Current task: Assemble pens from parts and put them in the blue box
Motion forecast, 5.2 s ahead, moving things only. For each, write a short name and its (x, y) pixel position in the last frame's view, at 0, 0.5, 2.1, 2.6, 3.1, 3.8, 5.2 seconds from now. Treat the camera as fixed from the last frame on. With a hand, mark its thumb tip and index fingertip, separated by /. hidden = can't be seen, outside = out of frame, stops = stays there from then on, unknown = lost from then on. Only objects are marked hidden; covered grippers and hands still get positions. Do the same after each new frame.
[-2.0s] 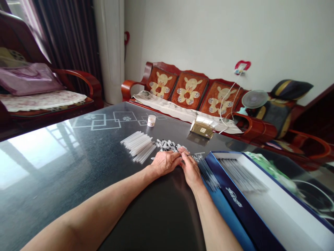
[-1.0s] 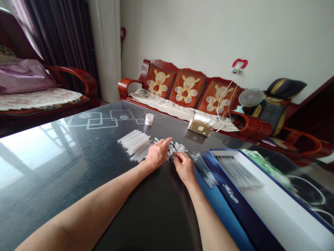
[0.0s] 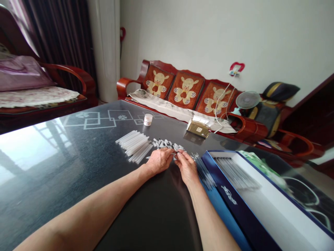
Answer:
translucent pen barrel: (161, 154) (160, 155) (165, 154) (165, 155) (165, 155) (165, 154) (166, 145)
small pen tip: (174, 152) (173, 153) (175, 155) hidden hidden hidden (173, 139)
left hand: (172, 155)/(175, 153) (171, 155)/(174, 154) (173, 156)/(170, 158) (173, 156)/(170, 158) (172, 156)/(170, 158) (173, 156)/(170, 159) (170, 145)/(172, 148)
right hand: (178, 153)/(179, 150) (175, 154)/(176, 151) (177, 151)/(173, 158) unknown

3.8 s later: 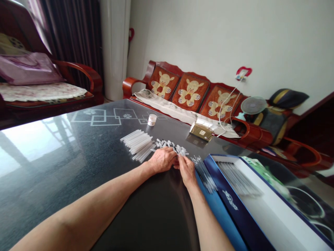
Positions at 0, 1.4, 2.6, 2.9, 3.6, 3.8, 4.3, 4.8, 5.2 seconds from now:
translucent pen barrel: (168, 155) (170, 146) (175, 158) (176, 156) (176, 155) (178, 155) (182, 157) (237, 179) hidden
left hand: (176, 158)/(173, 160) (174, 146)/(175, 149) (180, 159)/(176, 167) (179, 158)/(174, 167) (175, 159)/(176, 160) (175, 158)/(177, 150) (177, 157)/(180, 145) (172, 152)/(177, 145) (172, 155)/(178, 152)
right hand: (179, 153)/(175, 158) (182, 153)/(182, 150) (186, 153)/(187, 148) (187, 153)/(185, 152) (182, 155)/(182, 152) (182, 159)/(187, 147) (189, 158)/(184, 156) (235, 182)/(234, 185) (231, 171)/(227, 173)

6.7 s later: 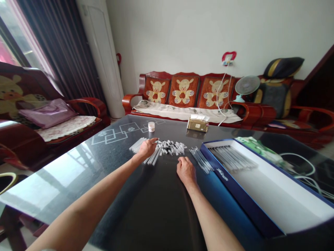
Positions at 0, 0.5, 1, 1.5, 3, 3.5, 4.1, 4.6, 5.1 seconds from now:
translucent pen barrel: (152, 143) (163, 150) (172, 151) (170, 153) (171, 155) (172, 156) (173, 157) (173, 156) (163, 146)
thin pen refill: hidden hidden hidden hidden (201, 156) (191, 152) (189, 154) (188, 152) hidden
left hand: (155, 145)/(157, 143) (168, 155)/(171, 149) (178, 151)/(182, 148) (176, 152)/(179, 147) (178, 155)/(181, 149) (183, 157)/(184, 153) (184, 158)/(184, 158) (183, 157)/(185, 154) (168, 141)/(169, 135)
right hand: (181, 162)/(178, 161) (181, 163)/(177, 161) (182, 163)/(178, 161) (194, 156)/(193, 152) (193, 153)/(194, 147) (189, 151)/(191, 151) (185, 155)/(186, 154) (199, 148)/(200, 150) (183, 161)/(180, 160)

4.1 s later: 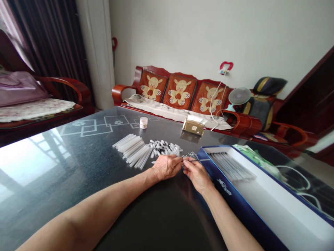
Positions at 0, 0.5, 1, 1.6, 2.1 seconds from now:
translucent pen barrel: (167, 161) (167, 159) (157, 146) (149, 140) (149, 139)
left hand: (182, 163)/(180, 163) (180, 162)/(182, 158) (163, 140)/(165, 133) (154, 136)/(158, 132) (153, 135)/(156, 132)
right hand: (184, 160)/(184, 159) (200, 153)/(201, 155) (179, 167)/(175, 165) (176, 160)/(171, 157) (167, 159)/(159, 155)

